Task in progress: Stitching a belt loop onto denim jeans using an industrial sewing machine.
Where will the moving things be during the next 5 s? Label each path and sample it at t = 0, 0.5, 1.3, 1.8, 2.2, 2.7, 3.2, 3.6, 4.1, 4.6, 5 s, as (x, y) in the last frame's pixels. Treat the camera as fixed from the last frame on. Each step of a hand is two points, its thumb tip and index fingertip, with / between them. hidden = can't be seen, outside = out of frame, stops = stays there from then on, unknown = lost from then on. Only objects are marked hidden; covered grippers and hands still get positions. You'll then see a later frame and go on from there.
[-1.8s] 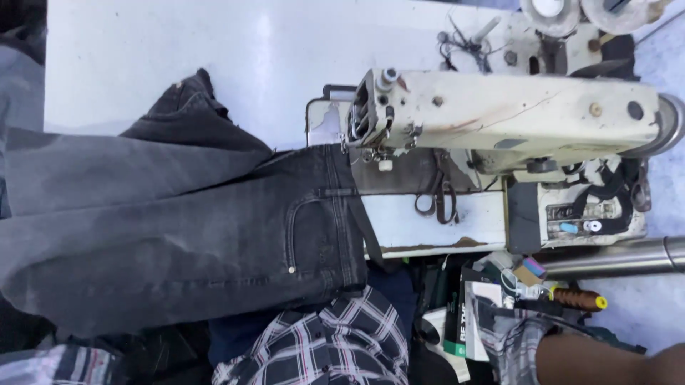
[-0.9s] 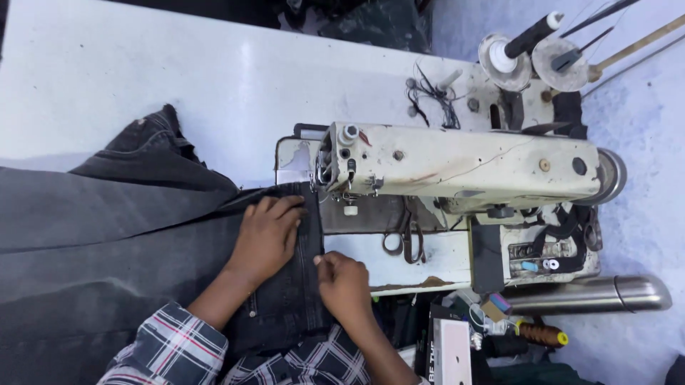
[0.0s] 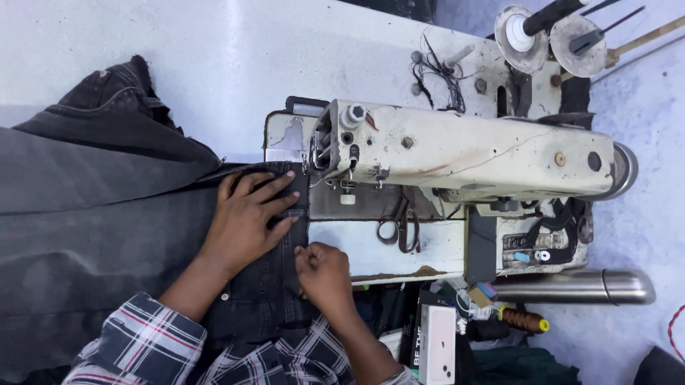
dark grey denim jeans: (144, 214) (145, 204) (96, 219) (95, 215) (113, 208) (111, 236) (150, 237) (142, 223) (124, 226) (126, 228) (139, 216)
long black fabric strip: (302, 237) (299, 232) (300, 223) (339, 254) (354, 249) (354, 249) (354, 249) (354, 249) (323, 217) (315, 242) (308, 232)
left hand: (292, 219)/(293, 196) (299, 222)/(298, 192) (279, 195)/(289, 177) (277, 201)/(287, 185) (263, 315)/(272, 289) (48, 212)/outside (17, 105)/outside (303, 235)/(297, 205) (296, 238)/(306, 206) (290, 224)/(294, 192) (298, 215)/(303, 194)
right hand: (296, 249)/(305, 268) (298, 243)/(308, 261) (300, 231)/(308, 246) (354, 309)/(365, 326) (334, 326)/(351, 295) (285, 317)/(293, 277) (290, 376)/(287, 347) (289, 353)/(309, 352) (322, 230)/(338, 226) (313, 232)/(311, 232) (301, 244)/(306, 255)

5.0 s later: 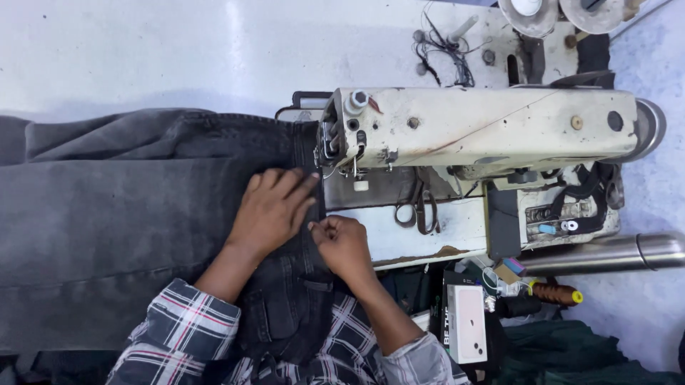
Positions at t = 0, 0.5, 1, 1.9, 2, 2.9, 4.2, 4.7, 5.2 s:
dark grey denim jeans: (161, 214) (173, 217) (173, 206) (200, 208) (202, 203) (188, 208) (196, 183) (193, 186) (212, 185)
long black fabric strip: (318, 219) (317, 222) (322, 225) (327, 236) (327, 236) (327, 237) (325, 227) (327, 224) (333, 232)
left hand: (304, 201)/(308, 180) (314, 209)/(312, 186) (315, 207)/(314, 187) (313, 212)/(319, 190) (310, 211)/(318, 191) (318, 218)/(311, 196) (314, 210)/(312, 193) (312, 216)/(314, 191) (316, 210)/(316, 189)
right hand: (311, 228)/(317, 238) (314, 229)/(324, 243) (319, 230)/(324, 246) (325, 237)/(331, 252) (323, 239)/(332, 254) (320, 245)/(330, 256) (320, 228)/(332, 243) stops

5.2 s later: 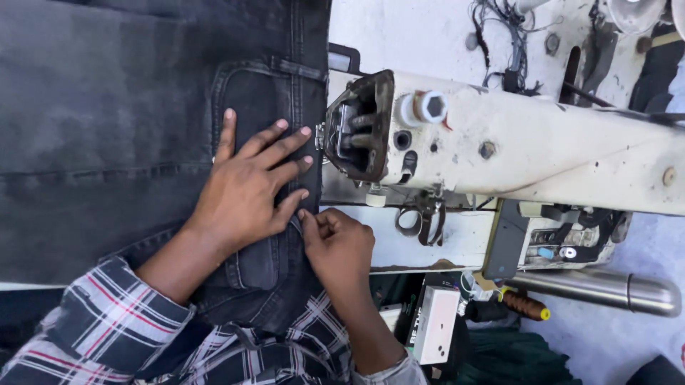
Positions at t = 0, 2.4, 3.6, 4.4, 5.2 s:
dark grey denim jeans: (155, 128) (54, 184) (93, 183) (91, 193) (104, 185)
long black fabric strip: (311, 201) (324, 194) (302, 205) (305, 181) (304, 200)
left hand: (300, 193)/(305, 163) outside (297, 201)/(308, 153) (296, 153)/(307, 138) (313, 171)/(309, 144)
right hand: (304, 212)/(313, 228) (282, 284)/(289, 267) (297, 239)/(315, 245) (304, 192)/(315, 180) (299, 250)/(302, 231)

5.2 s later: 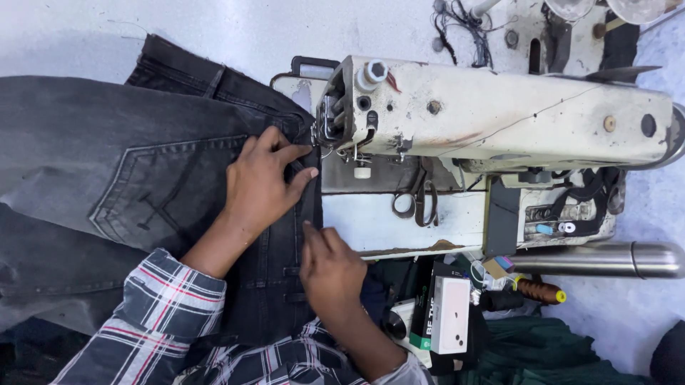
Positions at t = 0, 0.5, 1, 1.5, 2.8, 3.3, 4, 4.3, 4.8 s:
dark grey denim jeans: (155, 192) (164, 192) (160, 189) (171, 184) (172, 182) (174, 164) (162, 173) (158, 169) (168, 175)
long black fabric strip: (312, 205) (314, 215) (313, 215) (313, 212) (321, 221) (316, 208) (313, 220) stops
left hand: (311, 171)/(306, 150) (309, 177)/(310, 161) (310, 191)/(308, 161) (309, 180)/(308, 154) (313, 212)/(310, 175) (311, 191)/(307, 154) (304, 205)/(305, 178) (309, 208)/(304, 180) (299, 202)/(305, 182)
right hand: (308, 241)/(309, 223) (312, 260)/(314, 239) (310, 259)/(310, 236) (309, 253)/(309, 229) (314, 254)/(315, 235) (310, 234)/(310, 215) (306, 252)/(308, 227) (308, 251)/(309, 227) (304, 257)/(299, 232)

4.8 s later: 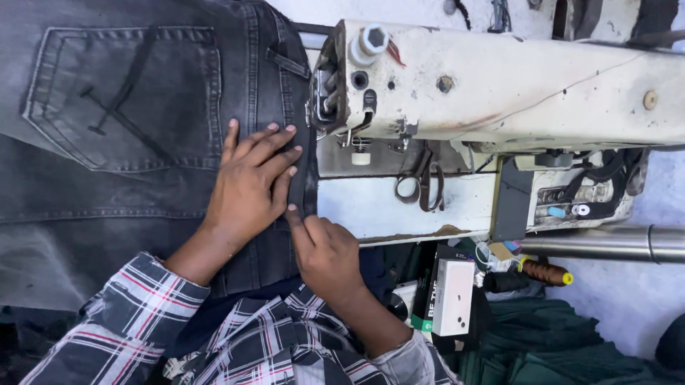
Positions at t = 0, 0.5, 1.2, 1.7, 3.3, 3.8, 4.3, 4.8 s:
dark grey denim jeans: (144, 144) (142, 141) (143, 144) (161, 133) (85, 106) (94, 100) (88, 100) (56, 104)
long black fabric strip: (308, 195) (309, 197) (309, 194) (312, 165) (466, 216) (341, 203) (313, 217) (335, 223)
left hand: (292, 175)/(299, 153) (305, 182)/(301, 158) (300, 182)/(299, 151) (302, 146)/(301, 118) (300, 116)/(305, 87) (298, 112)/(305, 84) (294, 113)/(299, 87) (284, 205)/(277, 147)
right hand: (298, 234)/(292, 208) (306, 226)/(306, 206) (303, 228)/(300, 201) (306, 199)/(303, 170) (458, 363)/(460, 347) (394, 254)/(401, 233) (330, 255)/(325, 264) (367, 295)/(375, 283)

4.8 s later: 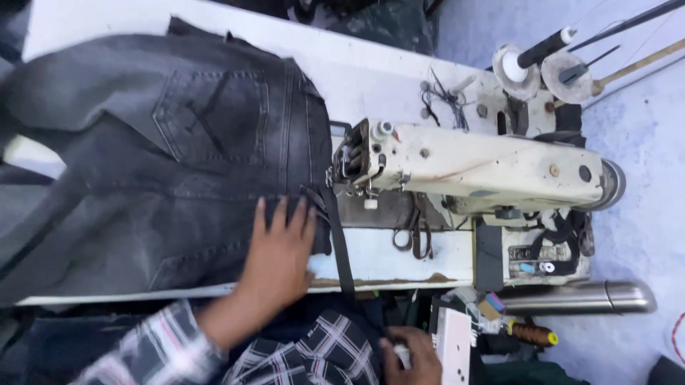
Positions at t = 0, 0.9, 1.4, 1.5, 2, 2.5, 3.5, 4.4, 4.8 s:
dark grey denim jeans: (177, 171) (175, 177) (193, 212) (181, 218) (188, 207) (206, 205) (223, 204) (214, 208) (217, 206)
long black fabric strip: (340, 246) (340, 246) (340, 246) (340, 246) (340, 246) (346, 224) (337, 250) (335, 233) (332, 238)
left hand: (311, 248)/(310, 204) outside (86, 199)/(93, 177) (169, 192)/(177, 169) (318, 218)/(319, 189) (322, 233)/(322, 207) (325, 233)/(326, 209) (325, 224)/(325, 202) (317, 227)/(327, 211)
right hand: (375, 344)/(381, 332) (328, 238)/(325, 232) (295, 323)/(290, 310) (292, 323)/(289, 306) (304, 319)/(303, 314) (336, 248)/(347, 261) (315, 281)/(320, 295) (320, 268)/(330, 288) (323, 265)/(330, 281)

